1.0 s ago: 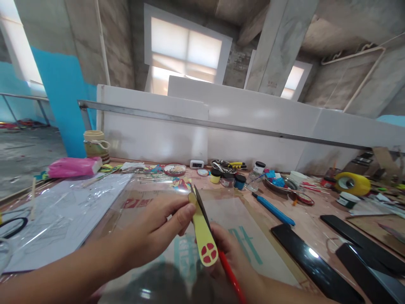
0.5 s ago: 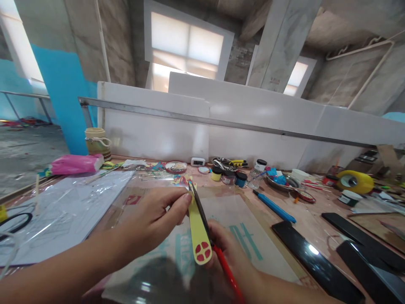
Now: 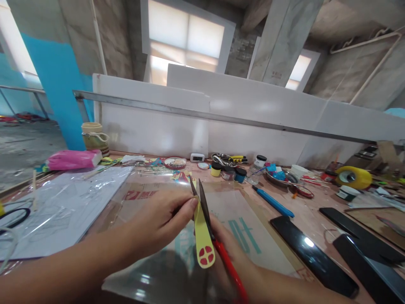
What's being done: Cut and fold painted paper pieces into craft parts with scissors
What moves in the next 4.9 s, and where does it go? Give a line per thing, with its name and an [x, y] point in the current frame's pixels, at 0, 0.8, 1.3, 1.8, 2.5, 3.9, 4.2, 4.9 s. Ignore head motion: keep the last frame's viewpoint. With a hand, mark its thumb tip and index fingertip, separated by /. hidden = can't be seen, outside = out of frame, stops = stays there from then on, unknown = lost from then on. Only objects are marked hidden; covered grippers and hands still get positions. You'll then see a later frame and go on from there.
yellow paper strip with red petal pattern: [202, 234] [201, 237] [193, 241] [181, 251] [171, 247] [176, 250] [172, 251] [160, 240]
left hand: [196, 200]/[184, 224] [196, 202]/[182, 226] [196, 203]/[180, 226] [193, 211]/[169, 231] [190, 208]/[165, 228] [193, 212]/[168, 230] [190, 211]/[166, 229] [180, 212]/[165, 220]
right hand: [199, 246]/[195, 237] [197, 241]/[191, 238] [196, 243]/[188, 235] [192, 243]/[186, 229] [192, 243]/[190, 237] [193, 243]/[188, 239] [191, 245]/[190, 241] [192, 248]/[188, 241]

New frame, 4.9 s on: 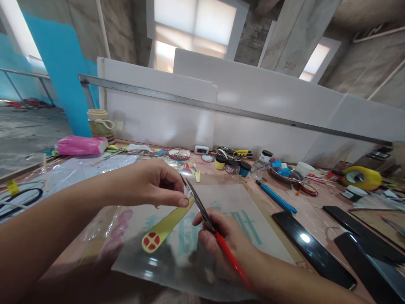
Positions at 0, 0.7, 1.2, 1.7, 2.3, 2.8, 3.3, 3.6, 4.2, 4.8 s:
scissors with red and yellow handles: [213, 230] [224, 219] [218, 224] [219, 226] [220, 224] [218, 225] stops
yellow paper strip with red petal pattern: [167, 225] [193, 208] [175, 203] [178, 213] [176, 210] [171, 198] [175, 175] [184, 170] stops
left hand: [187, 200]/[172, 207] [221, 219]/[213, 203] [205, 190]/[199, 212] [208, 199]/[205, 218] [207, 197]/[203, 218] [206, 196]/[197, 219] [199, 190]/[182, 208] [196, 184]/[188, 204] stops
right hand: [197, 235]/[193, 228] [208, 214]/[200, 210] [208, 228]/[199, 222] [215, 234]/[195, 217] [213, 233]/[199, 222] [204, 231]/[202, 226] [203, 236]/[201, 230] [208, 234]/[201, 228] [201, 234]/[200, 230] [203, 234]/[200, 230]

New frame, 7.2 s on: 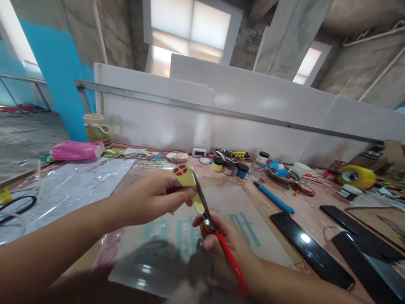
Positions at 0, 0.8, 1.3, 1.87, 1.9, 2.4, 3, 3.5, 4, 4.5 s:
yellow paper strip with red petal pattern: [191, 186] [190, 186] [188, 189] [198, 197] [198, 198] [197, 198] [199, 200] stops
left hand: [195, 192]/[186, 209] [197, 193]/[184, 209] [187, 177]/[165, 196] [194, 187]/[178, 206] [195, 188]/[179, 206] [193, 185]/[180, 201] [193, 187]/[179, 202] [195, 187]/[182, 204] stops

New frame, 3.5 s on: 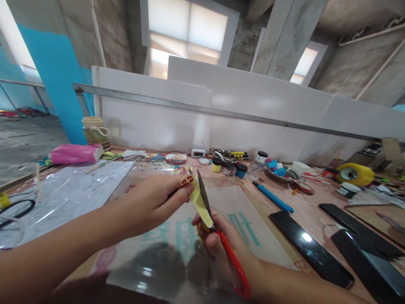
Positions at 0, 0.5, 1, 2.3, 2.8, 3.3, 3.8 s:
yellow paper strip with red petal pattern: [199, 201] [199, 201] [198, 202] [201, 218] [202, 218] [196, 220] [197, 219]
left hand: [193, 187]/[180, 204] [193, 187]/[179, 205] [193, 186]/[178, 206] [199, 193]/[183, 213] [199, 192]/[183, 212] [197, 192]/[182, 213] [196, 191]/[178, 212]
right hand: [207, 238]/[194, 227] [207, 238]/[195, 230] [205, 239]/[195, 230] [209, 239]/[191, 218] [210, 235]/[191, 218] [207, 242]/[192, 224] [210, 242]/[194, 222]

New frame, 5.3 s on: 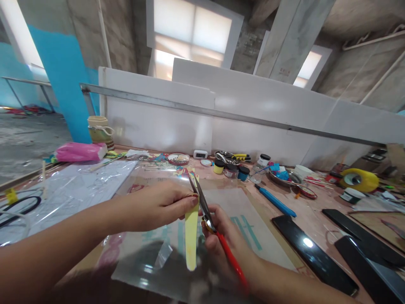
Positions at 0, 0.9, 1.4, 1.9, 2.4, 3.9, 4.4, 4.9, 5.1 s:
scissors with red and yellow handles: [212, 228] [211, 228] [213, 206] [214, 200] hidden [205, 209] stops
yellow paper strip with red petal pattern: [191, 230] [180, 232] [179, 204] [176, 189] [176, 191] [180, 192] [183, 189] [185, 182] [192, 174]
left hand: [201, 200]/[176, 218] [196, 200]/[171, 217] [189, 183]/[169, 199] [181, 180]/[170, 192] [179, 186]/[177, 188] [180, 187]/[180, 187] [181, 188]/[181, 189] [181, 185]/[181, 189] [182, 181]/[181, 188]
right hand: [206, 236]/[197, 216] [197, 243]/[197, 221] [202, 214]/[206, 195] [213, 206]/[212, 189] unknown

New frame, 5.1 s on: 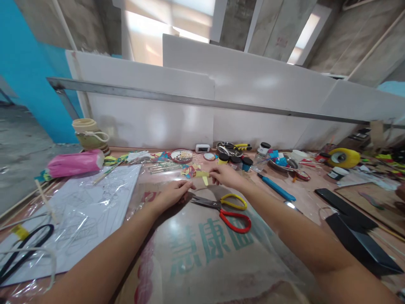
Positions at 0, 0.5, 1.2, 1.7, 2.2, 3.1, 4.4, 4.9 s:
yellow paper strip with red petal pattern: [201, 175] [190, 178] [202, 193] [199, 182] [156, 155] [160, 155] [172, 159] [172, 159]
left hand: [194, 184]/[193, 190] [193, 181]/[192, 180] [190, 190]/[188, 192] [188, 184]/[184, 186] [154, 164]/[150, 161] [154, 157]/[151, 154] [203, 165]/[201, 161] [203, 177]/[202, 173]
right hand: [204, 179]/[206, 178] [205, 176]/[204, 179] [208, 196]/[206, 199] [208, 191]/[206, 191] [207, 193]/[205, 194] stops

